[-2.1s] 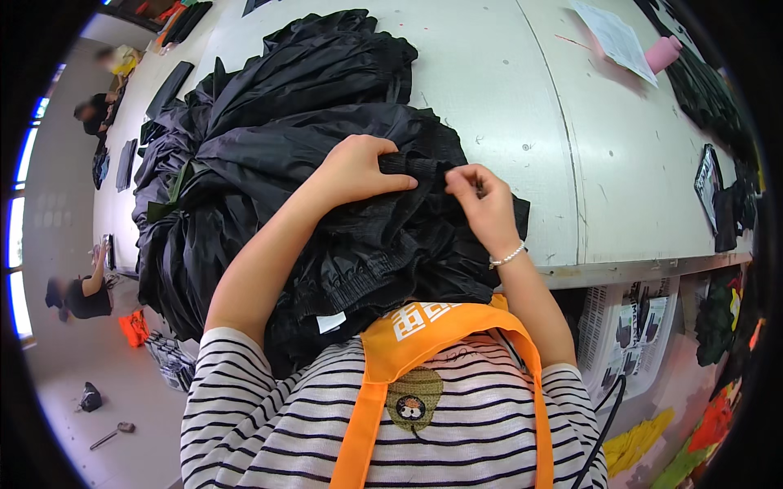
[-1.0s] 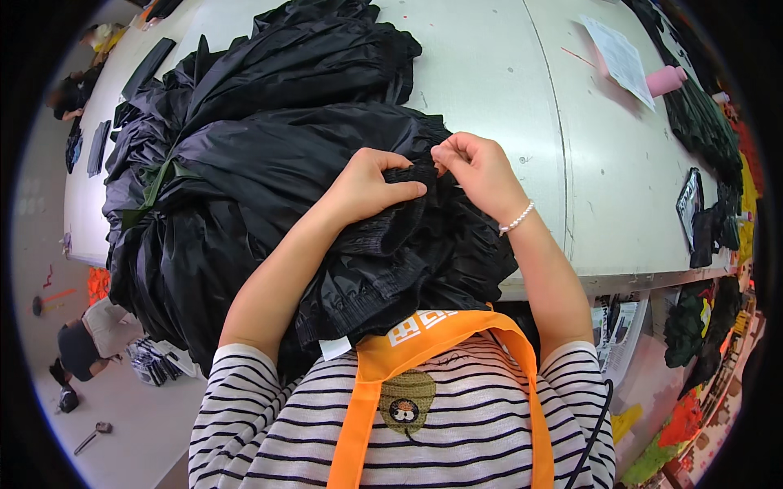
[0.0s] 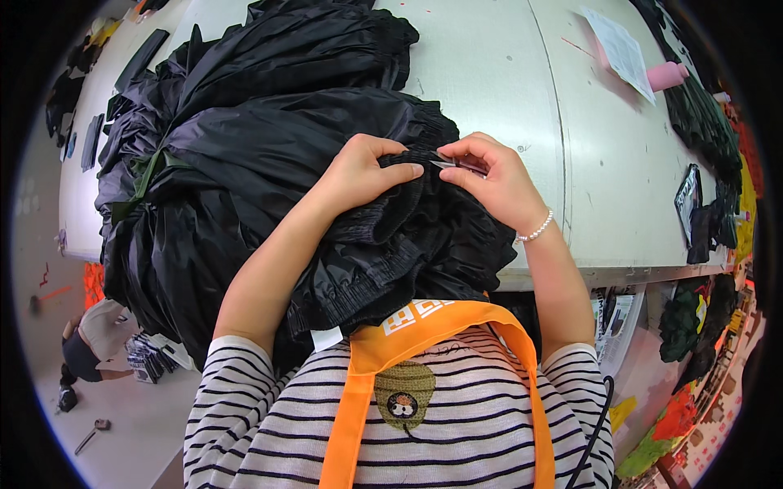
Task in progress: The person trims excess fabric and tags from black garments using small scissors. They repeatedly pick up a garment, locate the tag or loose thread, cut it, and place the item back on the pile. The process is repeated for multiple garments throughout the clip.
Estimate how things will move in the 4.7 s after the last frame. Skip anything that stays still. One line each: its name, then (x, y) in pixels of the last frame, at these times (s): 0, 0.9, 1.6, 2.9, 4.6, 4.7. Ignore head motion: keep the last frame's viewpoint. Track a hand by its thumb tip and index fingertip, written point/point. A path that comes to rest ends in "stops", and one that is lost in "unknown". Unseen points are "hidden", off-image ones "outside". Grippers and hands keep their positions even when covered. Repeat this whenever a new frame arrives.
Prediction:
small thread snips: (455, 165) (448, 163) (461, 150) (458, 153) hidden hidden
black elastic-waist pants: (336, 149) (336, 148) (335, 148) (354, 159) (335, 146) (334, 146)
left hand: (417, 172)/(407, 164) (416, 178)/(414, 166) (417, 179)/(413, 167) (370, 156)/(400, 145) (383, 135)/(383, 133) (381, 134)/(383, 132)
right hand: (443, 175)/(444, 157) (443, 175)/(439, 159) (435, 160)/(432, 146) (437, 159)/(429, 151) (436, 128)/(434, 134) (434, 131)/(433, 136)

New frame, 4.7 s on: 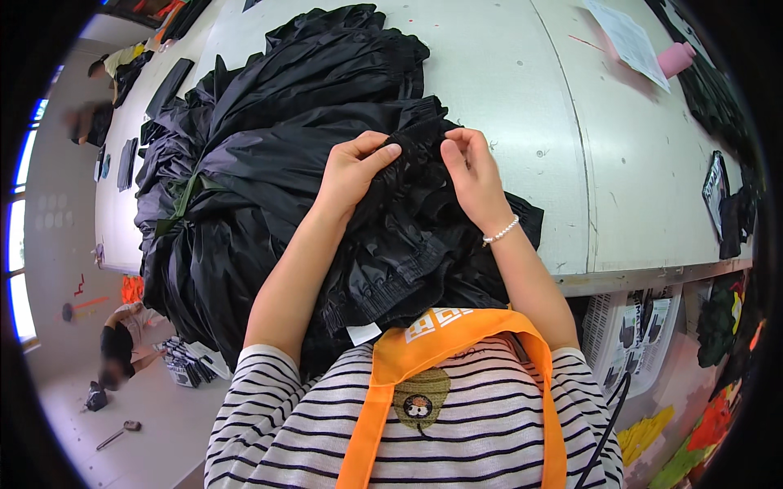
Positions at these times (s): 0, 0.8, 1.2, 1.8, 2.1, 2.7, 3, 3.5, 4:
small thread snips: hidden (415, 147) (418, 146) (443, 144) (524, 122) (475, 101) (455, 94) (426, 95) (450, 181)
black elastic-waist pants: (355, 165) (351, 165) (352, 167) (351, 168) (346, 172) (360, 224) (357, 231) (364, 229) (352, 266)
black elastic-waist pants: hidden hidden hidden hidden hidden hidden (346, 112) (361, 120) (368, 127)
left hand: (397, 150)/(400, 149) (398, 153)/(401, 149) (402, 157)/(405, 152) (401, 161)/(407, 151) (406, 173)/(409, 164) (404, 163)/(395, 147) (412, 203)/(395, 195) (416, 206)/(407, 198) (376, 119)/(359, 100)
right hand: (447, 144)/(447, 149) (412, 154)/(420, 147) (414, 153)/(419, 145) (417, 143)/(419, 141) (501, 109)/(498, 109) (417, 223)/(400, 195) (425, 107)/(427, 98) (414, 97)/(425, 90) (433, 181)/(435, 176)

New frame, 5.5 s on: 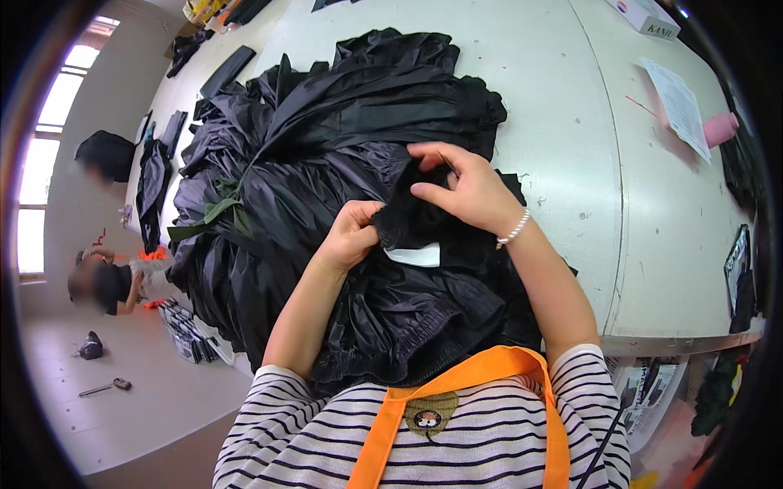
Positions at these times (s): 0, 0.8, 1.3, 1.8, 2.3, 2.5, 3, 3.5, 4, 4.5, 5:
small thread snips: (450, 175) (519, 215) (511, 201) (502, 200) (496, 197) (494, 196) (487, 192) (468, 188) (488, 190) (496, 183) (472, 190)
black elastic-waist pants: (373, 189) (392, 192) (403, 182) (398, 181) (392, 182) (390, 182) (385, 184) (386, 183) stops
left hand: (388, 234)/(401, 225) (448, 222)/(449, 208) (455, 219)/(466, 202) (448, 207)/(454, 192) (440, 194)/(446, 179) (435, 188)/(443, 173) (441, 195)/(448, 180) (443, 200)/(450, 184) (445, 201)/(452, 188) (439, 193)/(446, 174) (442, 197)/(448, 180)
right hand: (425, 187)/(416, 155) (486, 204)/(486, 186) (471, 209)/(474, 193) (477, 187)/(475, 185) (487, 181)/(479, 182) (481, 192)/(480, 182) (462, 194)/(463, 174) (457, 195)/(459, 175) (455, 189)/(459, 185) (487, 189)/(492, 168) (463, 199)/(466, 175)

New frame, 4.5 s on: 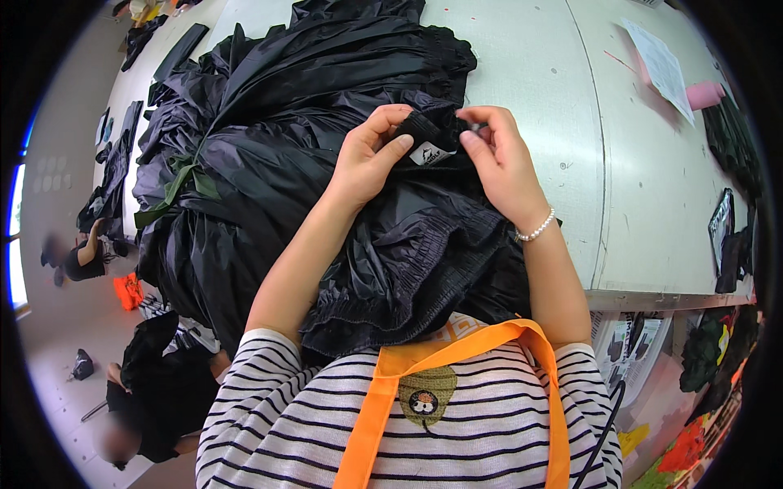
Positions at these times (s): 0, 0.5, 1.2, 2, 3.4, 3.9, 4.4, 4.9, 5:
small thread snips: (475, 127) (449, 135) (494, 131) (478, 132) (460, 126) (463, 130) (452, 129) (441, 200) (415, 226)
black elastic-waist pants: (357, 132) (356, 130) (366, 139) (363, 148) (360, 142) (361, 142) (359, 144) (377, 153) (373, 161)
left hand: (412, 141)/(418, 120) (415, 145)/(421, 127) (441, 149)/(444, 115) (441, 149)/(432, 138) (432, 133)/(433, 144) (428, 131)/(426, 147) (430, 137)/(429, 147) (385, 97)/(398, 84) (409, 96)/(410, 91)
right hand: (465, 134)/(469, 112) (440, 145)/(441, 120) (464, 146)/(460, 128) (461, 127)/(467, 124) (462, 136)/(472, 124) (465, 140)/(475, 125) (459, 134)/(467, 124) (419, 205)/(422, 196) (396, 243)/(404, 230)

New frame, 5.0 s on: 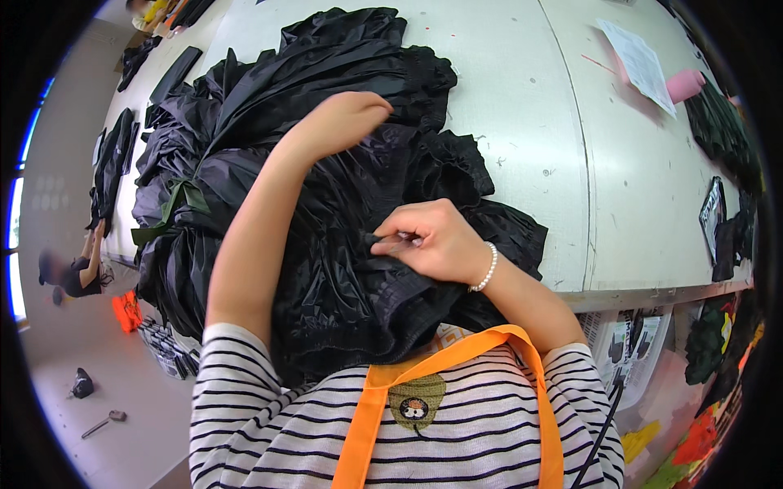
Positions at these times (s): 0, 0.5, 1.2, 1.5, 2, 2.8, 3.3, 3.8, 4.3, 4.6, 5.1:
small thread snips: (396, 238) (470, 134) (423, 173) (442, 153) (428, 179) (444, 133) (450, 115) (461, 114) (449, 167) (435, 225) (464, 169)
black elastic-waist pants: (357, 181) (362, 226) (360, 213) (360, 211) (362, 212) (358, 208) (368, 224) (377, 221) (376, 250) (374, 256) (376, 266)
black elastic-waist pants: hidden (343, 100) (343, 100) (343, 100) (343, 100) (343, 100) (343, 100) (343, 100) (349, 128) (352, 148) (347, 137)
left hand: (386, 117)/(388, 112) (420, 205)/(415, 203) (422, 168)/(416, 173) (419, 158)/(416, 164) (421, 148)/(418, 163) (429, 160)/(418, 167) (431, 217)/(414, 216) (443, 200)/(425, 197) (443, 178)/(437, 158) (432, 169)/(425, 146) (375, 202)/(369, 180)
right hand: (379, 255)/(386, 244) (435, 155)/(426, 157) (406, 188)/(418, 182) (419, 161)/(418, 166) (426, 183)/(437, 186) (437, 154)/(438, 158) (436, 124)/(443, 124) (439, 119)/(442, 124) (406, 169)/(411, 153) (406, 220)/(417, 210) (420, 171)/(423, 176)

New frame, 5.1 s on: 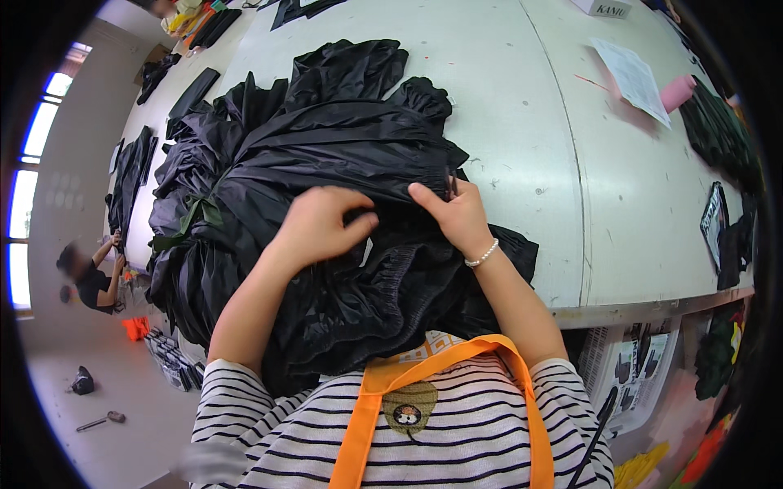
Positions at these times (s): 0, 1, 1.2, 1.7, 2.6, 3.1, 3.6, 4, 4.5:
small thread snips: (453, 187) (425, 143) (430, 149) (433, 163) (453, 104) (483, 132) (487, 126) (450, 123) (451, 119)
black elastic-waist pants: (349, 159) (348, 140) (348, 147) (357, 151) (364, 145) (373, 136) (373, 121) (368, 123) (351, 121)
left hand: (370, 216)/(366, 197) (262, 98)/(286, 83) (227, 87)/(248, 67) (399, 108)/(388, 97) (401, 175)/(358, 143) (389, 138)/(382, 132) (380, 123)/(382, 122) (405, 146)/(392, 134) (386, 135)/(393, 119)
right hand: (412, 189)/(416, 194) (408, 162)/(418, 142) (413, 165)/(423, 146) (402, 173)/(414, 139) (429, 108)/(432, 121) (460, 132)/(451, 127) (460, 120)/(466, 122) (430, 112)/(434, 120) (454, 124)/(460, 118)

